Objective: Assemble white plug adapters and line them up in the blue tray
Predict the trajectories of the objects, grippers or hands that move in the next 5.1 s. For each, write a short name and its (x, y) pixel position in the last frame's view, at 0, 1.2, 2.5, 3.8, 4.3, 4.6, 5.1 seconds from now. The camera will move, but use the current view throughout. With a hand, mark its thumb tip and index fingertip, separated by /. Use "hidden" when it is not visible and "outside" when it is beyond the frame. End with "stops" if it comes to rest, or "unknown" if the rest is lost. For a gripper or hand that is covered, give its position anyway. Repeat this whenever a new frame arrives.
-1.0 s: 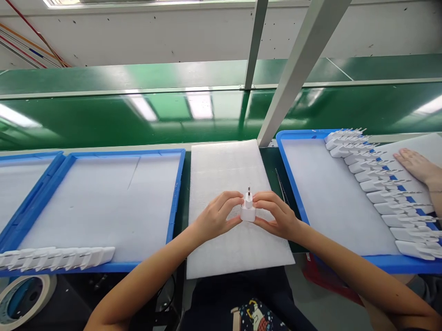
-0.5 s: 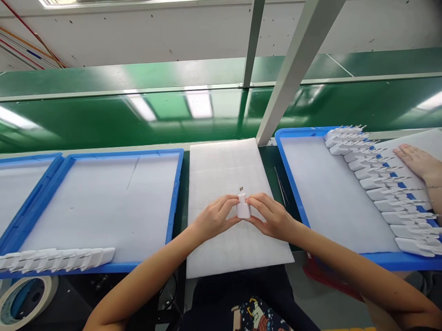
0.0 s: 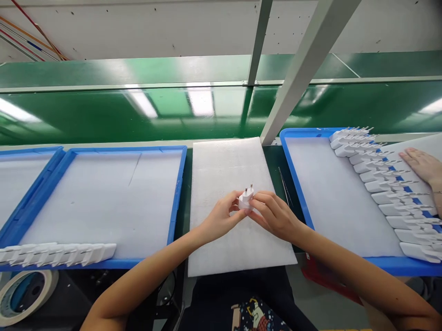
white two-pin plug adapter: (246, 200) (248, 211) (247, 208) (123, 262) (125, 259) (117, 252) (117, 252)
left hand: (250, 209)/(253, 197) (252, 219)/(253, 207) (254, 217)/(251, 201) (243, 214)/(245, 213) (244, 211)/(242, 213) (244, 208)/(245, 206) (238, 206)/(239, 203)
right hand: (251, 212)/(246, 207) (260, 210)/(255, 207) (253, 213)/(251, 199) (121, 277)/(121, 261) (120, 278)/(116, 259) (153, 254)/(149, 248) (247, 201)/(244, 202)

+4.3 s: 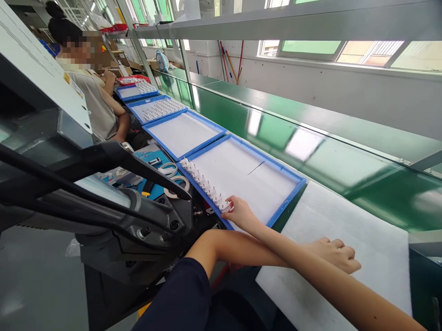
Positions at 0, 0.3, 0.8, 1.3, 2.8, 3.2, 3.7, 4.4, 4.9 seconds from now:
left hand: (351, 277)/(345, 275) (354, 273)/(357, 274) (354, 265)/(354, 263) (366, 250)/(361, 258) (358, 239)/(354, 245) (358, 238)/(355, 245) (361, 238)/(357, 244) stops
right hand: (223, 215)/(225, 202) (275, 225)/(271, 218) (372, 272)/(362, 269) (361, 269)/(352, 260) (364, 270)/(354, 261) stops

